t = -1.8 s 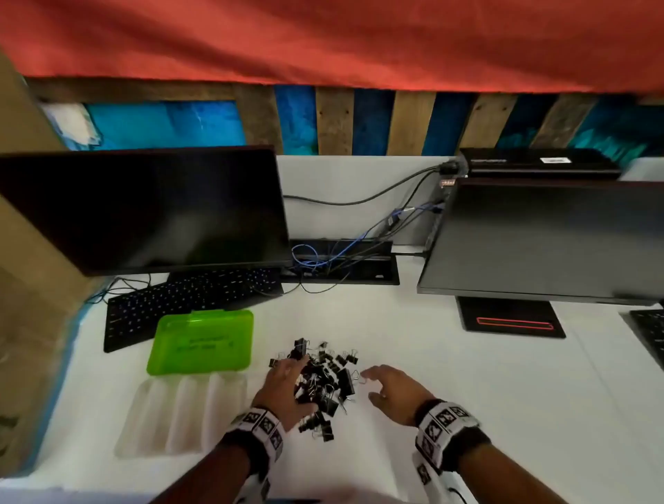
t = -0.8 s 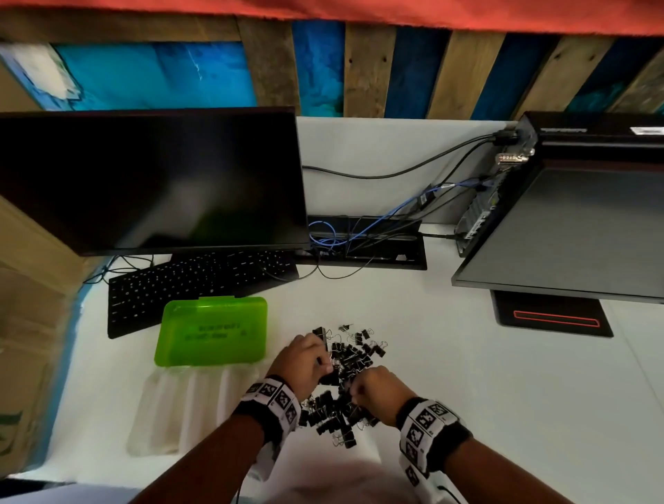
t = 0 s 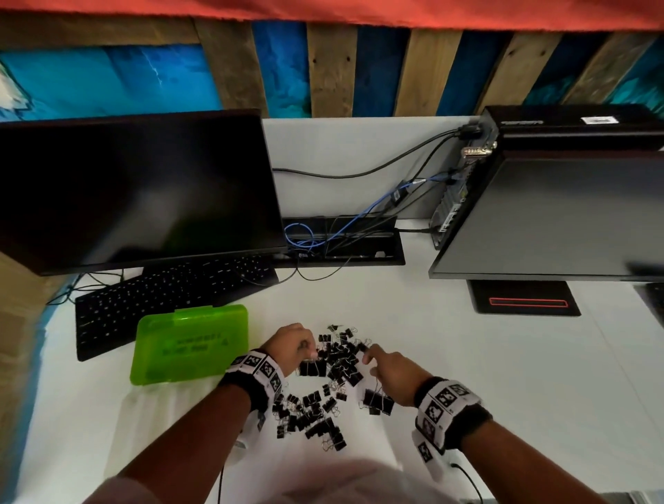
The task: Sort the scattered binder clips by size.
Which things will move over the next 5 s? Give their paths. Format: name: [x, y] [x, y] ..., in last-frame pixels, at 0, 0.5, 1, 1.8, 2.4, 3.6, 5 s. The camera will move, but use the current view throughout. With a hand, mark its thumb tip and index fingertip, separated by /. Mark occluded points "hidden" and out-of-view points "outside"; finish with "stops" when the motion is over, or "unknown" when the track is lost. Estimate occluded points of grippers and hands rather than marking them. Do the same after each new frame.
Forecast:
large black binder clip: [312, 368] [313, 368] [321, 383] [404, 384] [452, 391] stops
bunch of large black binder clips: [378, 402] [360, 410] [375, 410] [443, 397] [475, 384] [477, 376] [477, 376]
pair of medium black binder clips: hidden hidden hidden hidden hidden [358, 423] [401, 416]
medium black binder clips: hidden hidden hidden hidden hidden [319, 419] [341, 436]
left hand: [316, 353]/[312, 353] [309, 356]/[309, 357] [317, 369]/[315, 371] [405, 372]/[409, 370] [436, 365]/[457, 357] [326, 435]/[332, 411] [337, 438]/[340, 422]
right hand: [385, 375]/[367, 361] [356, 376]/[352, 368] [376, 379]/[364, 360] [453, 373]/[444, 374] [500, 369]/[482, 363] [363, 416]/[363, 419] [404, 406]/[404, 405]

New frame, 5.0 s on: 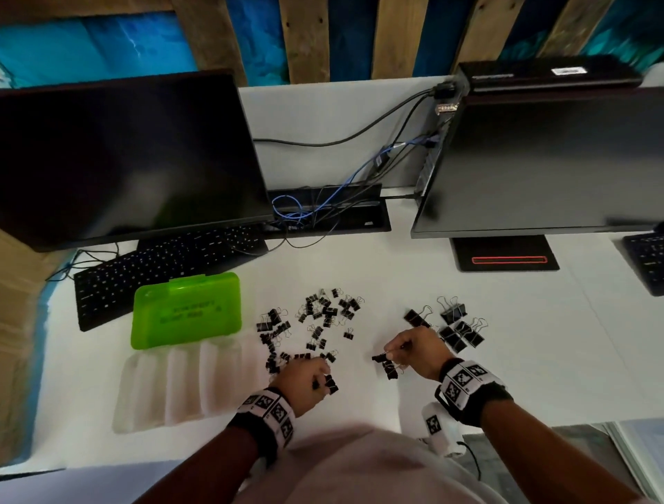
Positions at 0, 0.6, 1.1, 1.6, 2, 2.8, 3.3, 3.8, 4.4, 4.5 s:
pair of medium black binder clips: [386, 365] [432, 384] [433, 384] hidden hidden hidden hidden hidden hidden hidden
medium black binder clips: [330, 383] [410, 384] [413, 386] hidden hidden hidden hidden hidden hidden hidden
left hand: [327, 387]/[330, 373] [401, 375]/[408, 372] [378, 346]/[397, 326] [272, 343]/[270, 308] [276, 338]/[279, 322] [272, 315]/[277, 313] [278, 365]/[288, 360] [273, 377]/[292, 381] [266, 363]/[278, 367] [260, 364]/[271, 368]
right hand: [389, 355]/[388, 354] [437, 377]/[434, 375] [476, 359]/[456, 355] [374, 330]/[358, 333] [339, 312]/[323, 303] [325, 314]/[333, 317] [326, 318]/[319, 321] [332, 317]/[329, 314] [314, 354]/[306, 356] [312, 354]/[310, 357]

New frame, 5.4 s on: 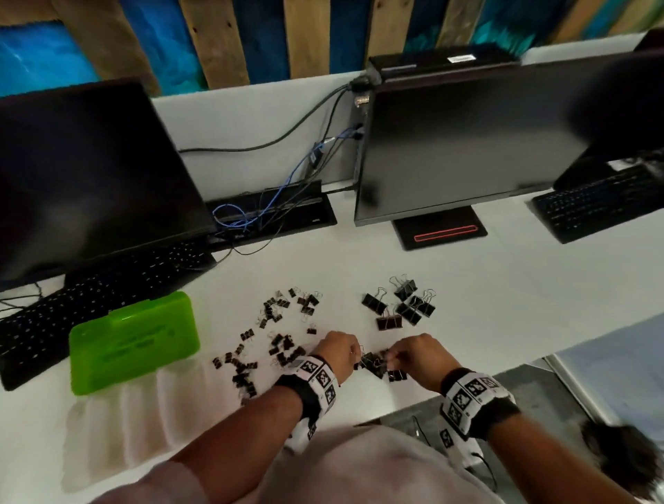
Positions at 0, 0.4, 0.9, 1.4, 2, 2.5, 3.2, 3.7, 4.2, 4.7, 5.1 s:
left hand: [349, 353]/[357, 359] [365, 354]/[378, 348] [327, 346]/[344, 321] [262, 386]/[263, 358] [250, 382]/[242, 352] [255, 376]/[249, 346] [290, 369]/[291, 358] [278, 314]/[274, 319] [276, 311]/[283, 309] [270, 315]/[278, 313] [269, 320]/[280, 317]
right hand: [390, 363]/[386, 364] [405, 367]/[394, 368] [372, 336]/[365, 343] [310, 351]/[293, 346] [287, 357]/[284, 358] [292, 354]/[265, 355] [319, 339]/[311, 344] [320, 306]/[304, 302] [318, 316]/[319, 314] [318, 320]/[322, 320] [311, 301]/[313, 298]

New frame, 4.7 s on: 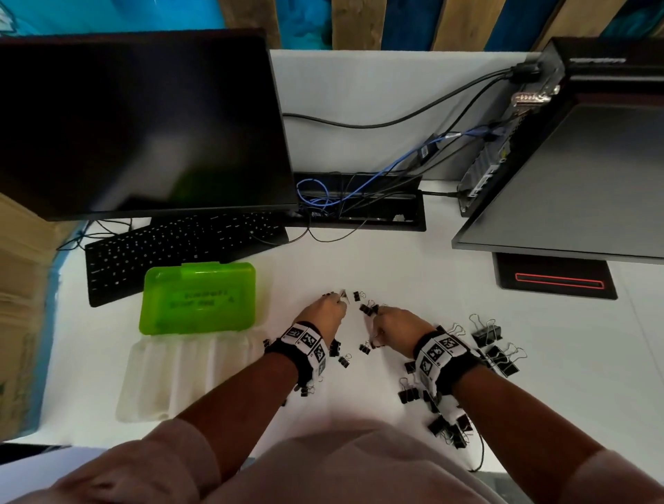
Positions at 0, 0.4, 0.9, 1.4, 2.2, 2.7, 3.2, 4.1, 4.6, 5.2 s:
left hand: [329, 315]/[336, 315] [326, 320]/[338, 318] [331, 317]/[335, 318] [282, 338]/[282, 339] [312, 424]/[307, 413] [291, 403]/[294, 384] [302, 383]/[311, 361] [312, 348]/[320, 325] [316, 341]/[324, 336] [293, 380]/[295, 375]
right hand: [378, 338]/[382, 339] [375, 315]/[378, 311] [367, 314]/[365, 317] [302, 322]/[303, 323] [325, 410]/[323, 420] [341, 379]/[334, 382] [341, 356]/[325, 338] [344, 330]/[342, 333] [344, 383]/[343, 388] [351, 296]/[337, 293]

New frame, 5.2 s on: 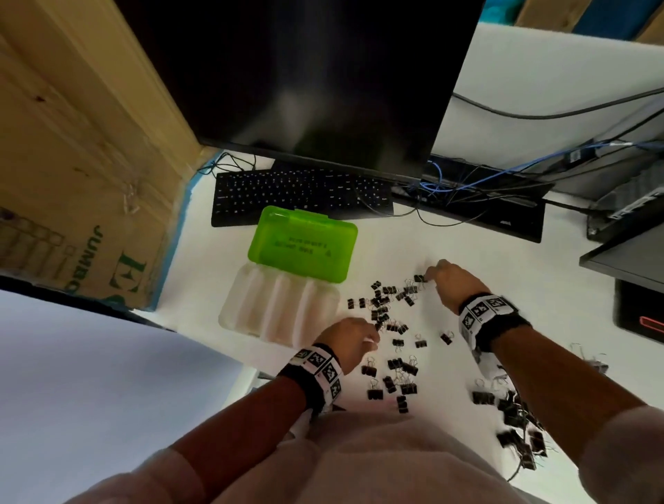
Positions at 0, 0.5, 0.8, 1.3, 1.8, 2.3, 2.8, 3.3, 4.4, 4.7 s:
left hand: [374, 342]/[375, 339] [361, 325]/[369, 313] [373, 316]/[385, 300] [400, 289]/[399, 279] [393, 283]/[397, 284] [386, 293]/[393, 291] [384, 333]/[388, 335] [364, 318]/[376, 320] [364, 315]/[374, 285] [386, 328]/[397, 293]
right hand: [446, 283]/[430, 277] [431, 315]/[430, 313] [431, 362]/[427, 363] [444, 300]/[432, 286] [420, 293]/[414, 281] [438, 313]/[438, 311] [427, 378]/[418, 369] [451, 357]/[441, 351] [459, 338]/[455, 333] [443, 343]/[438, 340]

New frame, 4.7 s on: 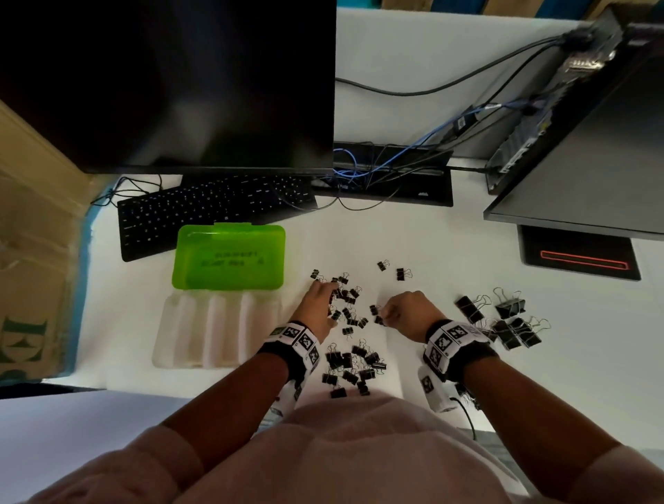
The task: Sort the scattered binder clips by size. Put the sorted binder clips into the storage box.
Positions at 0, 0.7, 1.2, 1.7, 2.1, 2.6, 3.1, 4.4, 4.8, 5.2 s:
black binder clip: [400, 274] [401, 276] [381, 307] [389, 360] [389, 360] [389, 360] [389, 360] hidden hidden hidden
handful of small black binder clips: hidden hidden hidden [348, 302] [353, 303] [351, 300] [348, 304] [235, 298] [145, 334] [150, 339]
handful of small black binder clips: hidden hidden hidden hidden hidden [366, 303] [364, 308] [285, 268] [170, 306] [158, 310]
left hand: [334, 320]/[336, 283] [340, 331]/[328, 270] [343, 331]/[339, 264] [345, 335]/[325, 267] [360, 333]/[350, 269] [355, 315]/[354, 290] [348, 313]/[352, 299] [250, 305]/[245, 290] [164, 334]/[154, 326] [164, 340]/[156, 331]
right hand: [388, 319]/[383, 318] [414, 277]/[405, 274] [384, 311]/[379, 296] [392, 348]/[384, 341] [396, 311]/[379, 257] [367, 312]/[362, 287] [369, 314]/[363, 300] [276, 282]/[273, 269] [171, 317]/[165, 304] [166, 312]/[156, 307]

